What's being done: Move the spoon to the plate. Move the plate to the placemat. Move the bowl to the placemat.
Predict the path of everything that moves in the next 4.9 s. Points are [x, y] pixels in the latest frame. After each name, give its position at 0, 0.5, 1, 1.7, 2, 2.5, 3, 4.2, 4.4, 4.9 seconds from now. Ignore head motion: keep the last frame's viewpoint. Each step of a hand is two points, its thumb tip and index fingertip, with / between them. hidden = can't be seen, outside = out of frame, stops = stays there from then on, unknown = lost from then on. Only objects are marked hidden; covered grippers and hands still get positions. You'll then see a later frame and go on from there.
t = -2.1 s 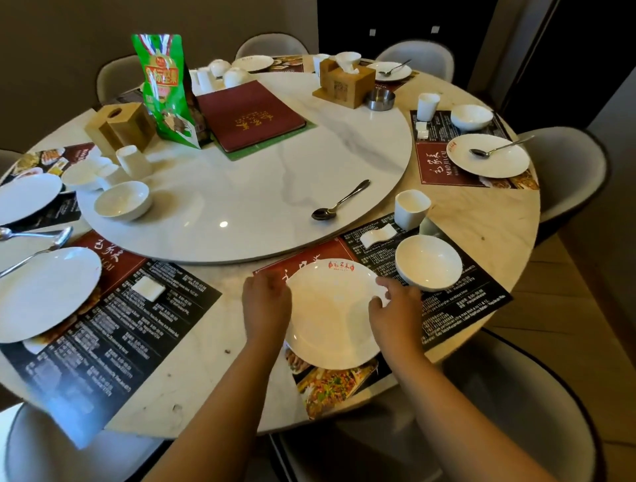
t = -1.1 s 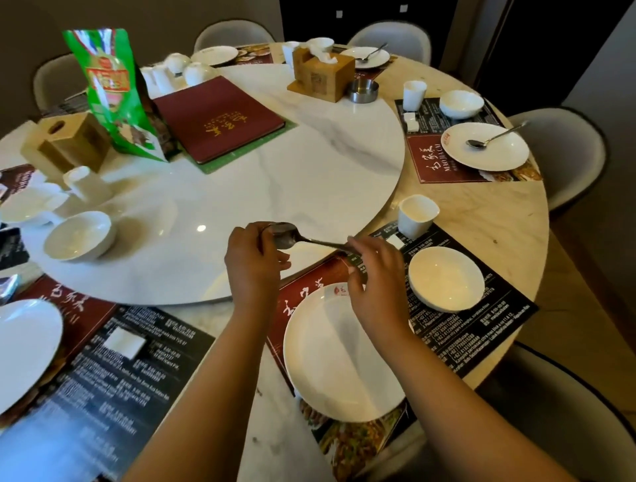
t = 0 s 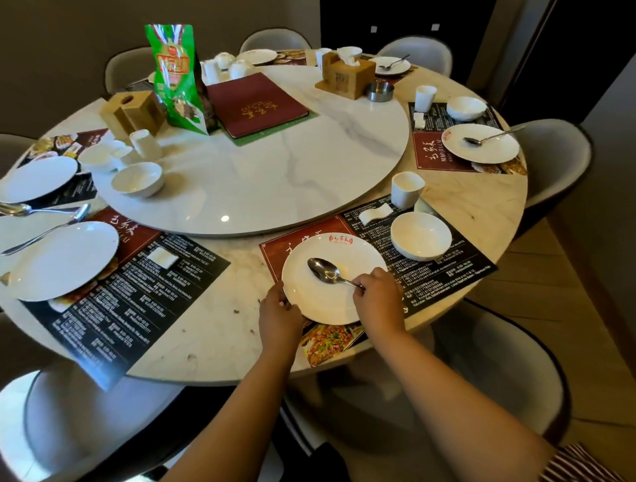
white plate with red logo: [64, 260] [64, 260] [64, 260] [64, 260] [74, 262] [85, 261] [84, 263] [73, 262] stops
small white bowl: [138, 180] [138, 180] [138, 180] [138, 180] [138, 180] [138, 180] [138, 180] [123, 194] [115, 226] [116, 290]
left hand: [307, 297]/[286, 282] [252, 306]/[255, 293] [68, 351]/[80, 338] outside outside [20, 282]/[21, 262] [21, 282]/[14, 265] [85, 198]/[98, 192] [73, 223]/[86, 214] [72, 281]/[84, 270]
right hand: [361, 285]/[357, 280] [306, 300]/[302, 289] [135, 337]/[118, 339] [78, 303]/[92, 281] [86, 275]/[106, 260] [108, 262]/[113, 245] [117, 258]/[121, 241] [135, 207]/[145, 187] [127, 239]/[137, 220] [134, 295]/[145, 277]

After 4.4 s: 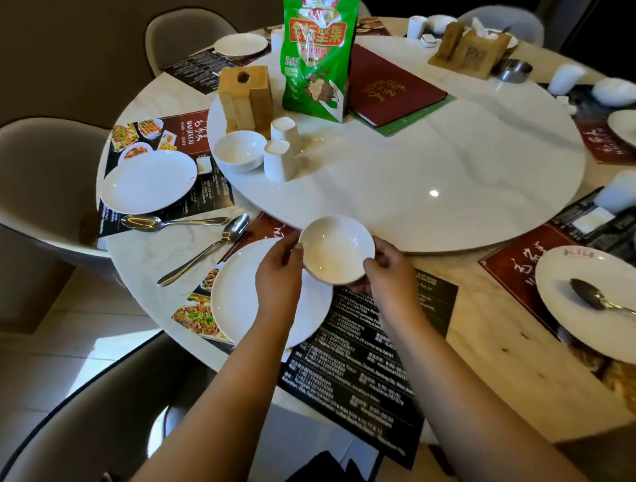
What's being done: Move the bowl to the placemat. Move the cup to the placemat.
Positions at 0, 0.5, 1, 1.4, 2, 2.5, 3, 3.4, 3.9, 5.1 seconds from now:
small white bowl: [336, 250] [367, 334] [372, 347] stops
small white cup: [278, 160] [278, 160] [278, 160] [278, 160] [278, 160] [278, 160] [278, 160] [278, 160] [278, 160] [291, 164]
left hand: [301, 250]/[303, 237] [333, 331]/[331, 313] [338, 352]/[339, 327] [299, 381]/[308, 360] [165, 431]/[176, 409] [62, 330]/[70, 316] [61, 257]/[79, 248] [112, 196]/[123, 191] [171, 149]/[178, 145] [276, 145]/[275, 154]
right hand: [369, 269]/[368, 242] [402, 342]/[402, 317] [413, 358]/[411, 331] [399, 414]/[412, 396] [259, 453]/[239, 451] [131, 345]/[129, 331] [121, 279]/[130, 265] [154, 217]/[163, 208] [196, 168]/[206, 159] [267, 160]/[290, 156]

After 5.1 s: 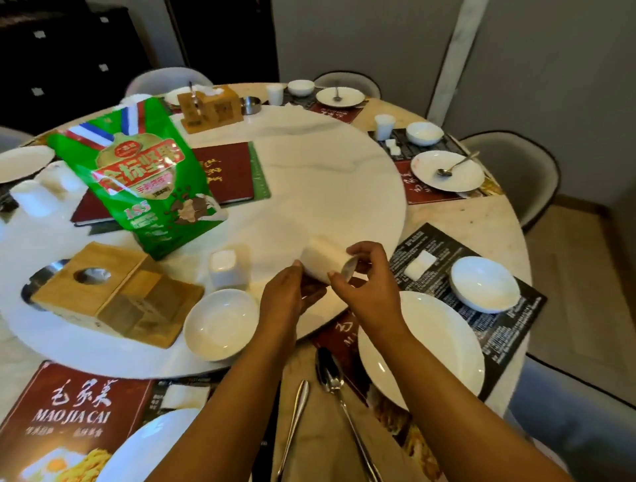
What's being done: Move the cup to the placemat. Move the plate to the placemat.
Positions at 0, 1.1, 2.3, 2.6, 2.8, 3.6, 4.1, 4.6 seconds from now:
small white cup: [328, 260] [436, 230] [440, 236] stops
white plate with red logo: [144, 447] [144, 447] [144, 447] outside outside outside outside outside
left hand: [297, 265]/[312, 269] [427, 219]/[433, 221] [158, 395]/[175, 380] outside/[97, 472] outside outside outside outside/[156, 474]
right hand: [328, 275]/[349, 249] [423, 230]/[448, 219] [242, 398]/[235, 387] [226, 445]/[231, 409] [234, 459]/[236, 421] [120, 465]/[108, 445] [110, 470]/[93, 454] [217, 454]/[203, 449]

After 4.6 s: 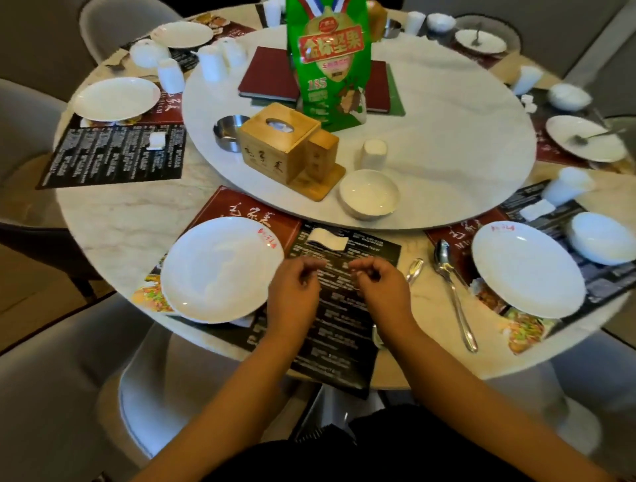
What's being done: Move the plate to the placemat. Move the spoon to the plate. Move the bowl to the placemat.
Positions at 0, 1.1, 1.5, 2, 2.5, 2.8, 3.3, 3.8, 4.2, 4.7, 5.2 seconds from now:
metal spoon: [454, 292] [478, 272] [520, 273] [523, 272] [526, 284] stops
metal spoon: [409, 276] [409, 276] [409, 276] [409, 276] [436, 300] [422, 308] [338, 293] [236, 281] stops
left hand: [313, 273]/[323, 263] [447, 294]/[455, 280] [486, 307]/[470, 272] [475, 296]/[470, 274] [399, 320]/[379, 299] [381, 324]/[372, 314] [298, 265]/[286, 257] [194, 312]/[185, 293] [205, 301]/[208, 285] [296, 223]/[299, 208] [339, 196]/[332, 181]
right hand: [359, 270]/[350, 263] [489, 294]/[492, 286] [529, 288]/[530, 282] [526, 285]/[530, 273] [427, 288]/[424, 285] [414, 295]/[404, 285] [351, 296]/[347, 302] [268, 298]/[256, 284] [260, 303]/[252, 290] [365, 230]/[365, 219] [386, 203]/[386, 188]

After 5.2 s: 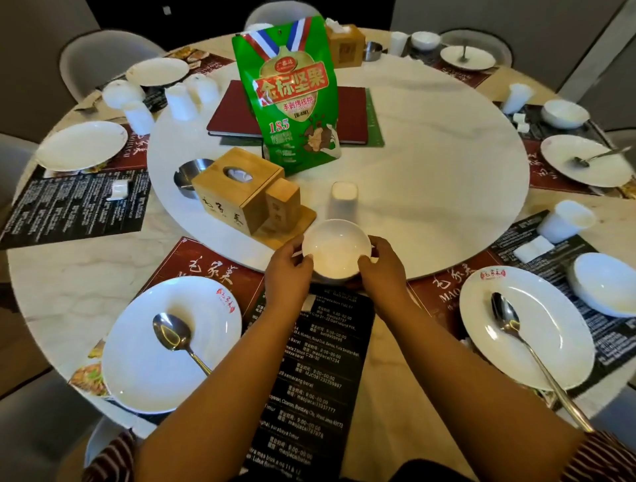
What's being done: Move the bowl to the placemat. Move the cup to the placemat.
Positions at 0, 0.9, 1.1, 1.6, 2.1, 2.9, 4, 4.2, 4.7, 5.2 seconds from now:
small white bowl: [336, 249] [298, 351] [300, 353] stops
small white cup: [343, 200] [343, 200] [343, 200] [343, 200] [343, 198] [351, 261] [348, 308] stops
left hand: [309, 253]/[303, 234] [266, 346]/[270, 326] [269, 342]/[270, 322] [297, 259]/[307, 246] [328, 221]/[332, 208] [310, 234]/[323, 230] [311, 281]/[325, 282] [302, 302]/[315, 298] [245, 395]/[264, 383] outside
right hand: [364, 257]/[366, 238] [329, 349]/[331, 323] [331, 353]/[330, 325] [342, 247]/[343, 231] [335, 205]/[341, 177] [340, 285]/[364, 245] [332, 325]/[354, 291] [350, 347]/[370, 312] [337, 406]/[328, 408] outside

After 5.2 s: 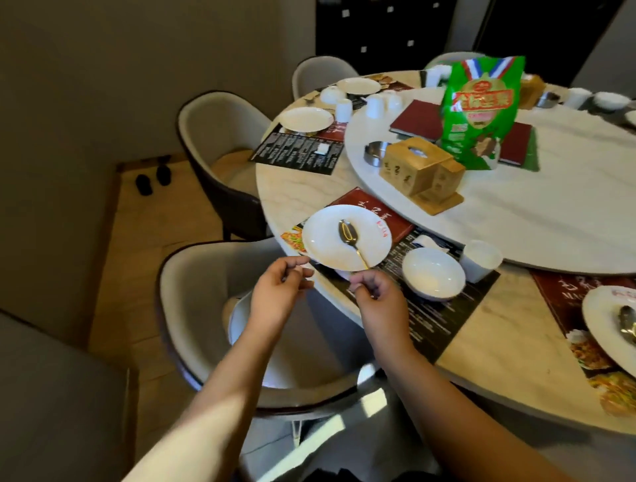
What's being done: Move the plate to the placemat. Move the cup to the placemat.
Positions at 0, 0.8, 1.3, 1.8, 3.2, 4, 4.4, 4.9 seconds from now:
white plate with red logo: [306, 120] [306, 120] [306, 120] [306, 120] [300, 109] [300, 104] stops
small white cup: [344, 110] [344, 110] [344, 110] [344, 110] [344, 110] [343, 110] [332, 96] [323, 130]
left hand: [296, 266]/[308, 260] [136, 214]/[146, 208] [156, 166]/[165, 162] [180, 129]/[188, 128] [292, 106]/[301, 105] [327, 97]/[332, 94] [328, 100]/[331, 106] [323, 107]/[327, 110]
right hand: [355, 285]/[349, 281] [196, 233]/[191, 227] [202, 182]/[198, 178] [212, 144]/[208, 138] [312, 131]/[320, 130] [339, 108]/[355, 99] [325, 96]/[340, 94] [311, 128]/[329, 126]

